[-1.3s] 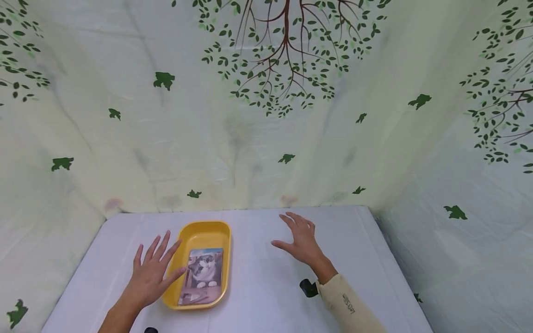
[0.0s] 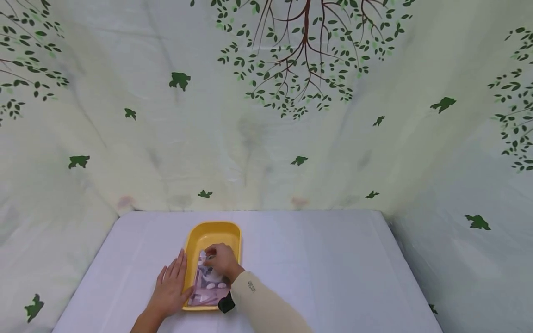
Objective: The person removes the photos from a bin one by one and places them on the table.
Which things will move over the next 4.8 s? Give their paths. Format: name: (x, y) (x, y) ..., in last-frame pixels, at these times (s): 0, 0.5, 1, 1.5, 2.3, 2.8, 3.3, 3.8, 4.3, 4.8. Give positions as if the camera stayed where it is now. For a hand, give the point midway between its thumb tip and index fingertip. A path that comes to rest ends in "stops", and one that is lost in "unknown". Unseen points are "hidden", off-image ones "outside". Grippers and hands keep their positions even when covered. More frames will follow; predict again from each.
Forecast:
photo of a gray and white cat on a pinkish-brown background: (212, 277) (209, 277) (209, 279) (209, 281) (210, 280) (217, 260) (239, 227) (265, 226) (261, 239) (260, 241)
right hand: (197, 257) (199, 260) (196, 259) (197, 259) (195, 258) (208, 238) (232, 205) (257, 206) (256, 223) (256, 225)

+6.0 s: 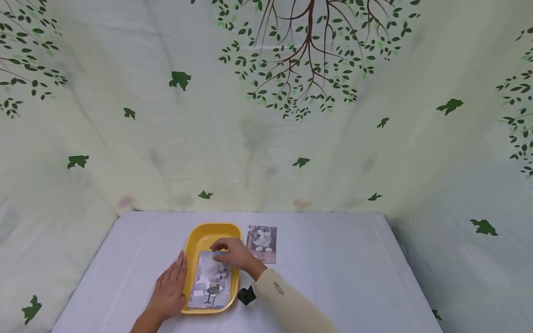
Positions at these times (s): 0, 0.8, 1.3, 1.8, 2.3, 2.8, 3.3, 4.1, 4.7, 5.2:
pale photo of a cat with a chair: (211, 279) (207, 279) (206, 281) (208, 285) (207, 287) (208, 285) (208, 280) (271, 237) (292, 247) (293, 246)
right hand: (205, 253) (200, 257) (201, 260) (196, 263) (195, 264) (198, 265) (201, 259) (266, 215) (285, 228) (286, 229)

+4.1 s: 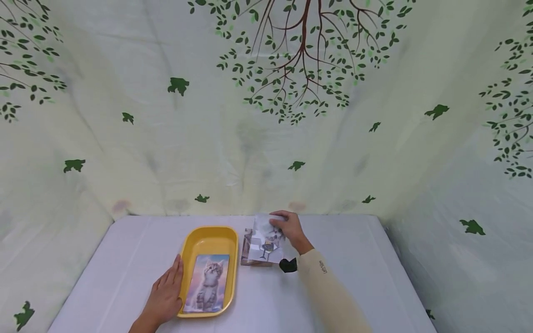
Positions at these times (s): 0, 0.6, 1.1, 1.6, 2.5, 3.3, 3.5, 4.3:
pale photo of a cat with a chair: (267, 240) (289, 249) stops
right hand: (262, 217) (281, 231) (283, 231) (271, 225) (200, 255) (199, 257) stops

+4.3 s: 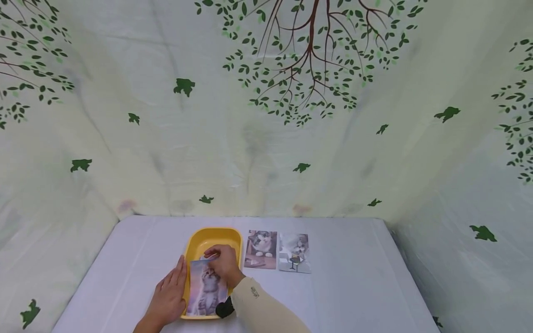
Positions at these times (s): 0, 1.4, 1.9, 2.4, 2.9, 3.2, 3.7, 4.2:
photo of a kitten against a pastel sky: (207, 287) (255, 239) (318, 249) (333, 257) (329, 258) stops
right hand: (200, 260) (252, 212) (310, 223) (319, 234) (320, 234) (304, 229) (240, 244) (205, 255)

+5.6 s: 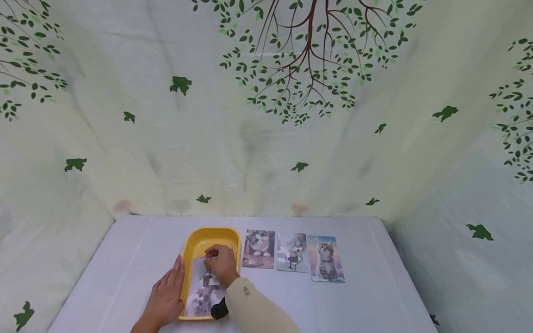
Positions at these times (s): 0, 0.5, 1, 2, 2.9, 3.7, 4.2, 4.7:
gray cat photo with a pink patch: (207, 287) (205, 288) (205, 285) (312, 244) (367, 262) (362, 265) stops
right hand: (198, 257) (195, 261) (197, 256) (305, 216) (357, 241) (335, 231) (258, 238) (204, 259)

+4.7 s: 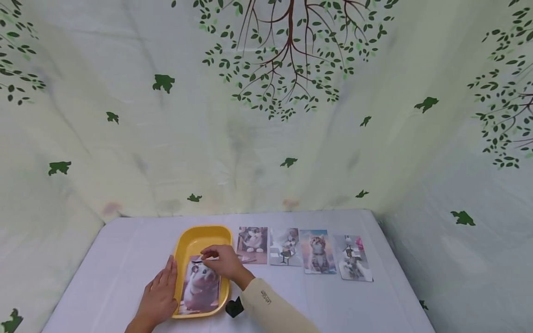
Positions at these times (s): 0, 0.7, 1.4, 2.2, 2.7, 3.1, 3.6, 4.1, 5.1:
photo of a white hamster: (201, 286) (199, 287) (198, 288) (198, 290) (198, 282) (207, 258) (254, 254) (258, 285) (248, 293)
right hand: (196, 257) (188, 265) (187, 265) (185, 268) (187, 261) (205, 238) (249, 233) (249, 262) (238, 269)

